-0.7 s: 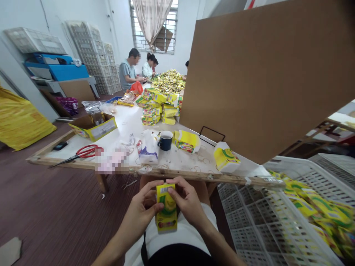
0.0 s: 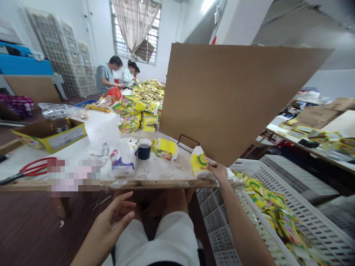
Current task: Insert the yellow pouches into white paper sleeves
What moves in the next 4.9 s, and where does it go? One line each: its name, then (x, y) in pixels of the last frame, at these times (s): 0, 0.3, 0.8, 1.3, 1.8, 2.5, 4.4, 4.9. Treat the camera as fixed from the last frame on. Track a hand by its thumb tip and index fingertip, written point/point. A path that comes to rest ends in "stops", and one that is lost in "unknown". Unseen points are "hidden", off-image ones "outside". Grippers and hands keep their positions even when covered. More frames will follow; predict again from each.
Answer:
yellow printed carton: (200, 161) (179, 170) (129, 216) (133, 216) (137, 218) (136, 229) hidden hidden
left hand: (132, 211)/(133, 194) (137, 208)/(141, 197) (128, 205)/(139, 199) (134, 206)/(139, 201) (138, 219)/(137, 197) (138, 220)/(140, 198) (138, 211)/(138, 199) (138, 210)/(138, 200)
right hand: (209, 159)/(210, 163) (185, 175)/(186, 174) (143, 202)/(147, 189) (141, 204)/(137, 210) (148, 204)/(145, 196) (145, 211)/(144, 195) (227, 163)/(229, 164) (212, 162)/(211, 163)

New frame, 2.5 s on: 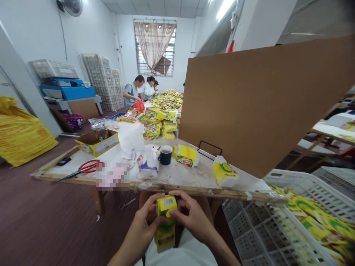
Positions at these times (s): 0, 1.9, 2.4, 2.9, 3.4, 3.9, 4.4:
yellow printed carton: (225, 171) (225, 171) (228, 167) (169, 196) (155, 205) (157, 209) (165, 205)
left hand: (167, 215)/(166, 197) (166, 209)/(164, 199) (166, 208)/(165, 200) (159, 201)/(162, 190) (154, 201)/(161, 192) (158, 201)/(162, 195) (163, 209)/(155, 185)
right hand: (171, 209)/(169, 195) (259, 172)/(262, 173) (239, 170)/(239, 172) (182, 192)/(179, 192) (164, 211)/(164, 213) (161, 200)/(159, 197) (171, 198)/(172, 183)

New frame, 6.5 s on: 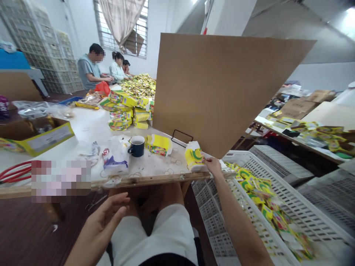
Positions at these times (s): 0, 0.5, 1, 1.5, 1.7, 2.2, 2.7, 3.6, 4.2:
yellow printed carton: (194, 155) (127, 206) (123, 207) (130, 204) (131, 210) (134, 219) (129, 216) (161, 195) hidden
left hand: (128, 210)/(128, 197) (120, 199)/(130, 189) (120, 201)/(126, 194) (124, 203)/(112, 187) (127, 210)/(125, 196) (129, 214)/(129, 191) (125, 208)/(125, 187) (135, 215)/(133, 191) (129, 211)/(131, 196)
right hand: (206, 152)/(206, 152) (135, 212)/(137, 208) (126, 216)/(128, 221) (135, 201)/(137, 188) (136, 198)/(134, 188) (141, 195)/(134, 194) (131, 203)/(129, 191) (170, 184)/(168, 179) unknown

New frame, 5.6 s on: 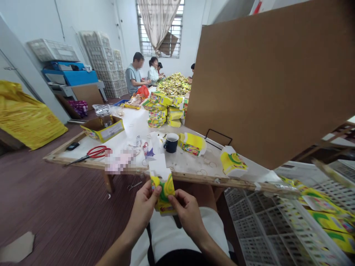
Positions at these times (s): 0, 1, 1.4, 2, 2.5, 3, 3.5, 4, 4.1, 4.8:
yellow printed carton: (163, 188) (174, 202) (173, 200) (172, 203) (205, 188) hidden hidden hidden hidden hidden
yellow printed carton: (234, 160) (234, 160) (234, 160) (234, 160) (234, 160) (233, 158) (168, 184) (166, 202) (167, 202) (175, 194)
left hand: (162, 186)/(160, 181) (171, 198)/(169, 181) (169, 198)/(169, 180) (170, 198)/(169, 180) (169, 194)/(165, 174) (168, 192)/(166, 180) (166, 189)/(165, 177) (167, 188)/(176, 188) (169, 189)/(176, 187) (171, 195)/(165, 175)
right hand: (168, 195)/(168, 203) (183, 184)/(176, 184) (181, 184)/(175, 177) (174, 190)/(171, 178) (212, 178)/(207, 175) (240, 162)/(245, 165) (178, 190)/(177, 187) (173, 196)/(171, 183) (174, 195)/(173, 187) (182, 186)/(181, 174)

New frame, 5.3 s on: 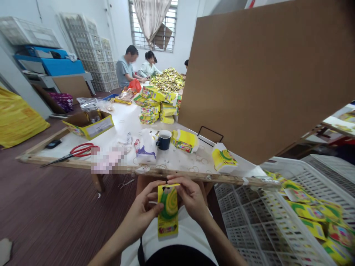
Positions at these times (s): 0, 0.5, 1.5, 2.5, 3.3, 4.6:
yellow printed carton: (224, 156) (224, 156) hidden (157, 194) (168, 205) (265, 176)
left hand: (166, 204)/(166, 184) (163, 199)/(162, 181) (162, 195)/(162, 184) (153, 189)/(159, 179) (163, 203)/(160, 185) (164, 197)/(155, 174)
right hand: (178, 184)/(169, 184) (166, 193)/(166, 182) unknown

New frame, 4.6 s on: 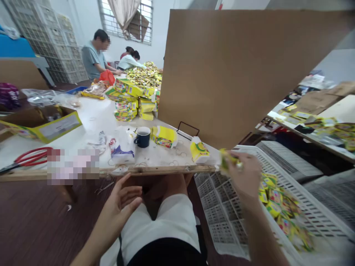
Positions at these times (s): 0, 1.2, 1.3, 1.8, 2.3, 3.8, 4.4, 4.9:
yellow printed carton: (199, 149) (130, 194) (131, 193) (138, 197) (140, 205) hidden hidden hidden
yellow printed carton: hidden (194, 152) (194, 152) (194, 152) (194, 152) (198, 149) (205, 149) (127, 191)
left hand: (140, 197)/(130, 175) (128, 194)/(135, 183) (129, 193)/(135, 184) (136, 199)/(132, 181) (139, 202)/(138, 182) (132, 194)/(131, 181) (136, 193)/(135, 183) (122, 191)/(131, 177)
right hand: (219, 160)/(221, 155) (139, 197)/(140, 194) (137, 198)/(139, 197) (146, 187)/(145, 176) (152, 180)/(145, 181) (200, 151)/(206, 151) (209, 149)/(209, 152) (136, 198)/(138, 194)

